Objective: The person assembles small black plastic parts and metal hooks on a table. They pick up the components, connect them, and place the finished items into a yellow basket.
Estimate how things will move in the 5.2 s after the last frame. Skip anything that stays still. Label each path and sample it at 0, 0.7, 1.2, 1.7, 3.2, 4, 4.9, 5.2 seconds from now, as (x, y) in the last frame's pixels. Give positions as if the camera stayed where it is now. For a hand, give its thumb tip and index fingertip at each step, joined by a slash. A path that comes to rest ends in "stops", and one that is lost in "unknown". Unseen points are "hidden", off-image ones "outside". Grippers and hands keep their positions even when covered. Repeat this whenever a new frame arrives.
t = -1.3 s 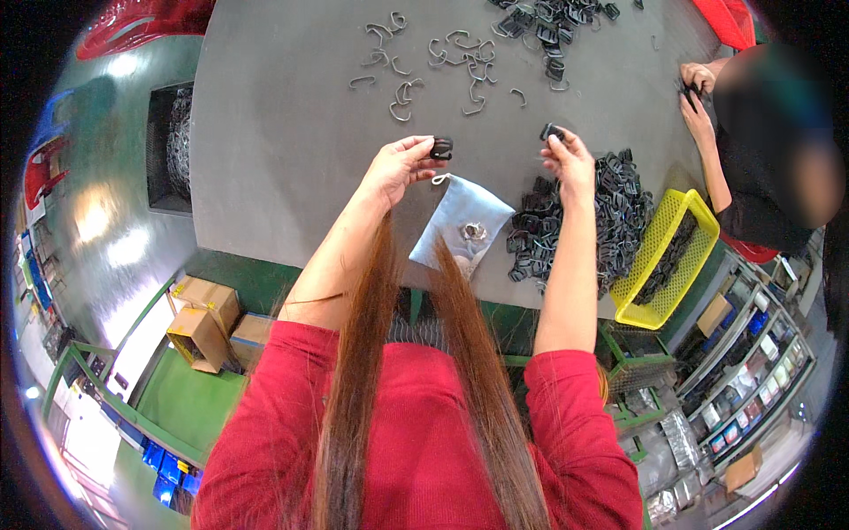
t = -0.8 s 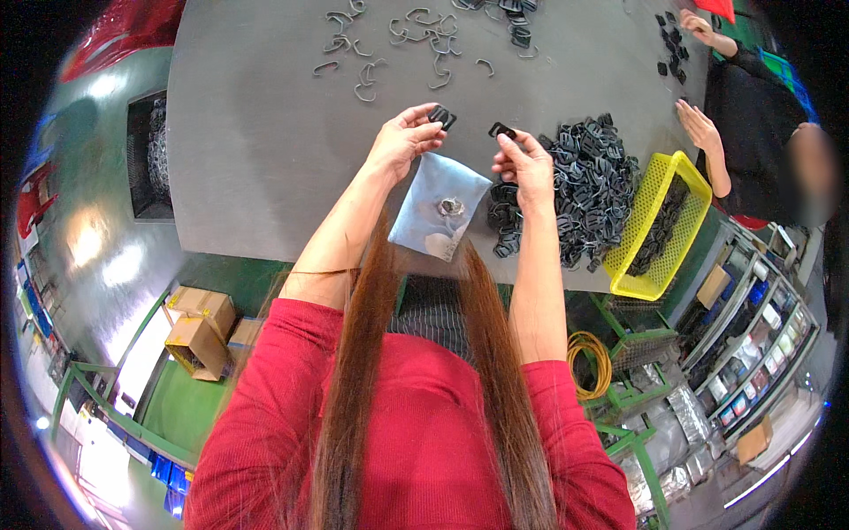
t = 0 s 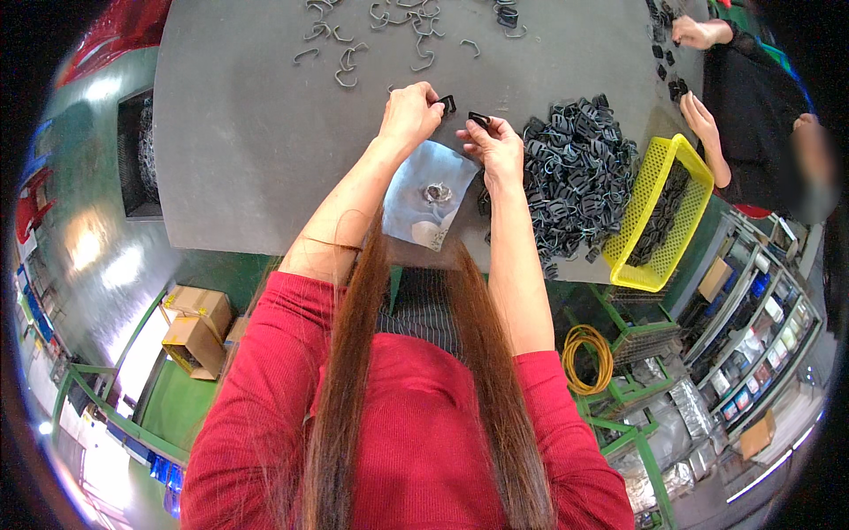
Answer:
small black plastic clip: (479, 121) (464, 105) (457, 104) (475, 109) (459, 100) (589, 185) hidden hidden
bunch of loose metal hooks: (378, 26) (378, 26) (378, 26) (378, 26) (378, 26) (378, 26) (378, 26) (357, 28)
left hand: (438, 104)/(430, 99) (439, 104)/(429, 92) (441, 108)/(434, 96) (441, 107)/(433, 97) (443, 105)/(436, 95) (452, 104)/(442, 97) (240, 184)/(223, 169) (321, 16)/outside
right hand: (474, 119)/(475, 119) (459, 106)/(460, 110) (453, 107)/(468, 108) (467, 110)/(475, 117) (459, 107)/(472, 110) (611, 180)/(595, 166) (473, 61)/(499, 39) (418, 30)/(443, 5)

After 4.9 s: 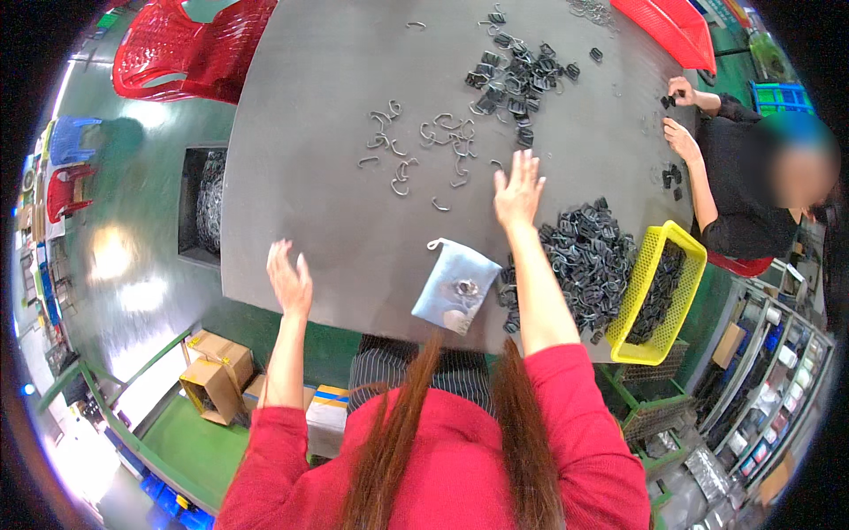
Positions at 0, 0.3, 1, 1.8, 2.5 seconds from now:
bunch of loose metal hooks: (422, 146) (407, 142) (412, 185) hidden hidden
left hand: (300, 258)/(287, 243) (378, 124)/(364, 97) (454, 229)/(472, 201) (254, 172)/(246, 153) (430, 31)/(415, 10)
right hand: (497, 174)/(518, 154) (454, 146)/(474, 125) (461, 239)/(472, 221) (465, 239)/(471, 221) (494, 161)/(542, 152)

